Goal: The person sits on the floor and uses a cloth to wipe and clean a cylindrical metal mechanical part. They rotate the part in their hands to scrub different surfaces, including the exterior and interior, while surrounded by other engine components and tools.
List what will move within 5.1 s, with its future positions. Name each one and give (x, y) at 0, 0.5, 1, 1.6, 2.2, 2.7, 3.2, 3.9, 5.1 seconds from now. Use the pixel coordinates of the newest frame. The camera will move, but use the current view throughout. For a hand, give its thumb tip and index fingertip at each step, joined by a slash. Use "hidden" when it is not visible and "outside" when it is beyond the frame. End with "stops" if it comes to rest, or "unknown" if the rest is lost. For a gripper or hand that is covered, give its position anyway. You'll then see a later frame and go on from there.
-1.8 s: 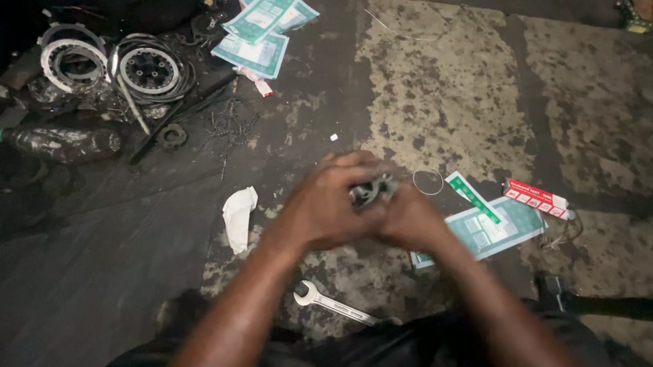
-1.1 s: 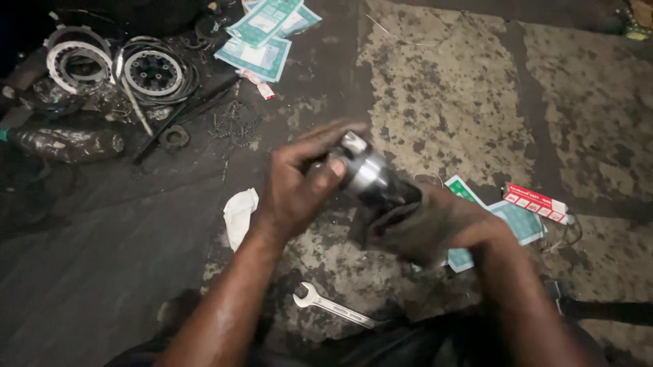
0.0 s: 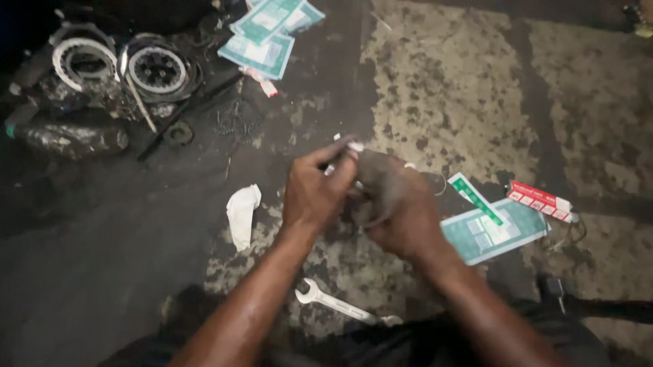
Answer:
black and silver cylindrical metal housing: (354, 173) (357, 168) (382, 201) (348, 157) (371, 165) (368, 181) (377, 208) (400, 230) (362, 195)
dirty grey-brown cloth: (377, 186) (443, 142) (416, 230) (433, 158) (402, 184) (422, 169) (399, 237) (447, 223) (404, 177)
left hand: (352, 157)/(352, 145) (339, 139)/(338, 128) (399, 216)/(410, 189) (305, 139)/(330, 114) (370, 167)/(375, 144) (382, 194)/(386, 156) (383, 194)/(400, 180) (374, 202)/(403, 192) (345, 138)/(355, 136)
right hand: (356, 198)/(363, 163) (434, 145)/(408, 160) (398, 229)/(371, 194) (413, 146)/(418, 135) (393, 174)/(397, 157) (354, 217)/(368, 168) (375, 230)/(355, 210) (380, 224)/(356, 211) (392, 172)/(380, 148)

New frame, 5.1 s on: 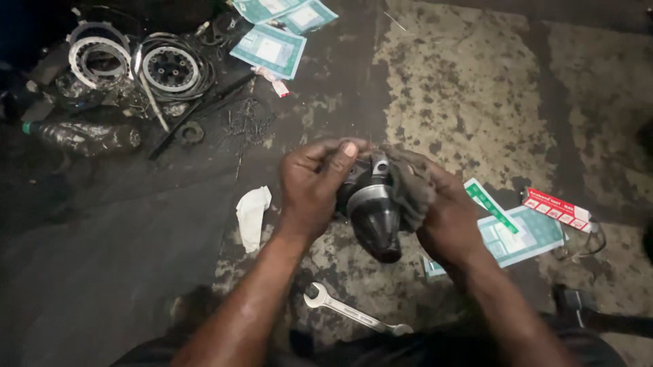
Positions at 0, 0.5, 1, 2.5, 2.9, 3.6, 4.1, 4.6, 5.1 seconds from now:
black and silver cylindrical metal housing: (369, 204) (352, 209) (369, 230) (349, 222) (346, 229) (332, 203) (320, 195) (324, 206) (322, 211)
dirty grey-brown cloth: (411, 186) (419, 170) (394, 195) (417, 195) (385, 218) (374, 198) (382, 198) (368, 204) (380, 216)
left hand: (352, 147)/(362, 144) (349, 152)/(343, 154) (380, 167)/(377, 177) (342, 152)/(334, 183) (351, 150)/(357, 183) (304, 132)/(312, 162) (272, 119)/(286, 141) (313, 123)/(318, 152) (277, 136)/(292, 157)
right hand: (400, 180)/(388, 156) (425, 150)/(408, 151) (387, 173)/(376, 164) (428, 150)/(414, 141) (372, 202)/(372, 194) (353, 208)/(349, 182) (370, 188)/(364, 182) (343, 265)/(348, 178) (375, 202)/(360, 189)

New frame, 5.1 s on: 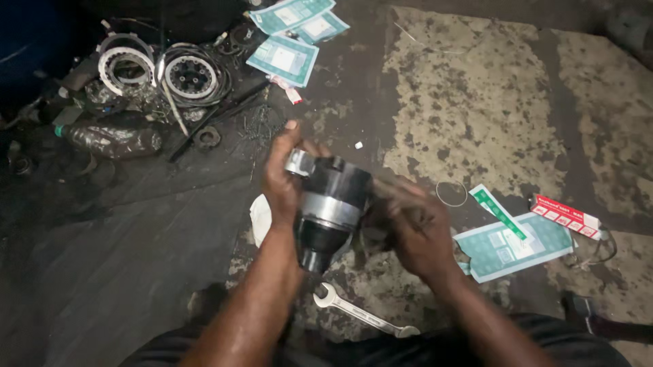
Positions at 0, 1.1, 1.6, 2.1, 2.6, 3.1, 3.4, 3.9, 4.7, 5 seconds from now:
black and silver cylindrical metal housing: (330, 210) (359, 218) (354, 205) (380, 237) (382, 221) (372, 214) (372, 221) (342, 218) (397, 235) (359, 218)
dirty grey-brown cloth: (386, 216) (387, 217) (442, 198) (397, 208) (402, 192) (389, 198) (416, 202) (392, 203) (419, 186) (418, 195)
left hand: (288, 137)/(302, 158) (340, 142)/(342, 175) (321, 130)/(319, 164) (397, 177)/(389, 198) (371, 168)/(370, 192) (354, 162)/(358, 180) (347, 151)/(347, 176) (318, 143)/(328, 155) (368, 163)/(362, 194) (321, 141)/(335, 163)
right hand: (380, 202)/(367, 189) (389, 180)/(376, 173) (456, 153)/(438, 141) (390, 173)/(373, 183) (398, 175)/(383, 169) (389, 180)/(376, 168) (435, 154)/(422, 145) (389, 217)/(370, 192) (432, 174)/(413, 188) (427, 165)/(399, 168)

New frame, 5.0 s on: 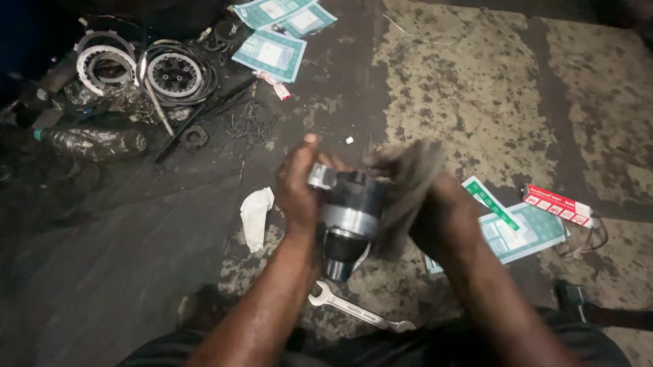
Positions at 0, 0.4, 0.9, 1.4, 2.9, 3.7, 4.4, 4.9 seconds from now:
black and silver cylindrical metal housing: (349, 219) (382, 200) (363, 192) (359, 193) (363, 173) (366, 160) (358, 168) (398, 181)
dirty grey-brown cloth: (408, 194) (414, 184) (385, 196) (463, 176) (456, 214) (394, 179) (388, 171) (402, 251)
left hand: (307, 141)/(322, 163) (397, 166)/(380, 160) (343, 139)/(369, 152) (312, 144)/(368, 146) (343, 157)/(316, 127) (368, 153)/(349, 161) (388, 178)/(363, 129) (419, 228)/(374, 121)
right hand: (416, 163)/(388, 166) (421, 164)/(410, 162) (395, 174)/(388, 156) (511, 132)/(492, 130) (449, 164)/(449, 176) (390, 194)/(406, 146) (375, 208)/(379, 167) (398, 225)/(390, 167)

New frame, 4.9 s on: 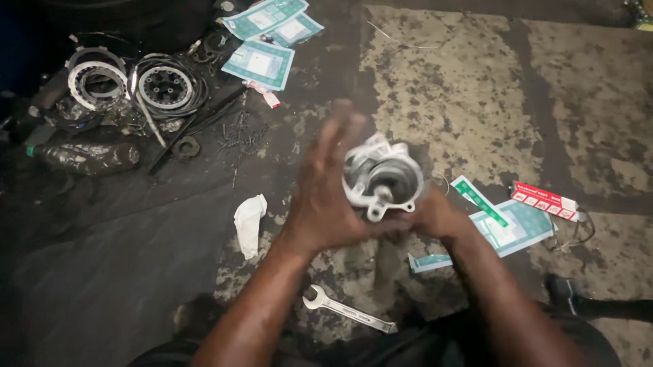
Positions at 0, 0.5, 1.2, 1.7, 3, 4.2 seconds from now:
black and silver cylindrical metal housing: (383, 180) (374, 184) (354, 157) (341, 165) (352, 177) (357, 175)
dirty grey-brown cloth: (390, 250) (392, 206) (396, 148) (384, 179) (393, 172) (394, 187)
left hand: (403, 226)/(353, 122) (392, 226)/(374, 151) (379, 196)/(357, 166) (364, 196)/(356, 164) (371, 204)/(345, 142) (328, 149)/(353, 152)
right hand: (385, 223)/(376, 167) (362, 215)/(366, 177) (355, 214)/(356, 183) (344, 214)/(353, 177) (387, 213)/(386, 198) (388, 178)/(384, 152)

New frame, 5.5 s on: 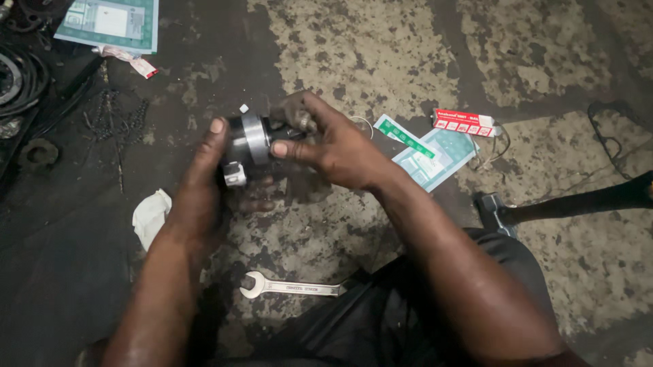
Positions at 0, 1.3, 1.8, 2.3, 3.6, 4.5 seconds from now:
black and silver cylindrical metal housing: (251, 141) (232, 142) (244, 167) (274, 196) (281, 223) (262, 212)
dirty grey-brown cloth: (298, 148) (303, 114) (275, 149) (349, 220) (343, 265) (315, 240)
left hand: (214, 126)/(253, 132) (212, 140)/(199, 110) (276, 182)/(256, 117) (286, 224)/(304, 150) (271, 239)/(307, 166) (271, 207)/(286, 177)
right hand: (278, 151)/(276, 119) (315, 132)/(319, 33) (251, 223)/(262, 143) (291, 223)/(280, 203) (256, 247)/(236, 203) (316, 192)/(314, 180)

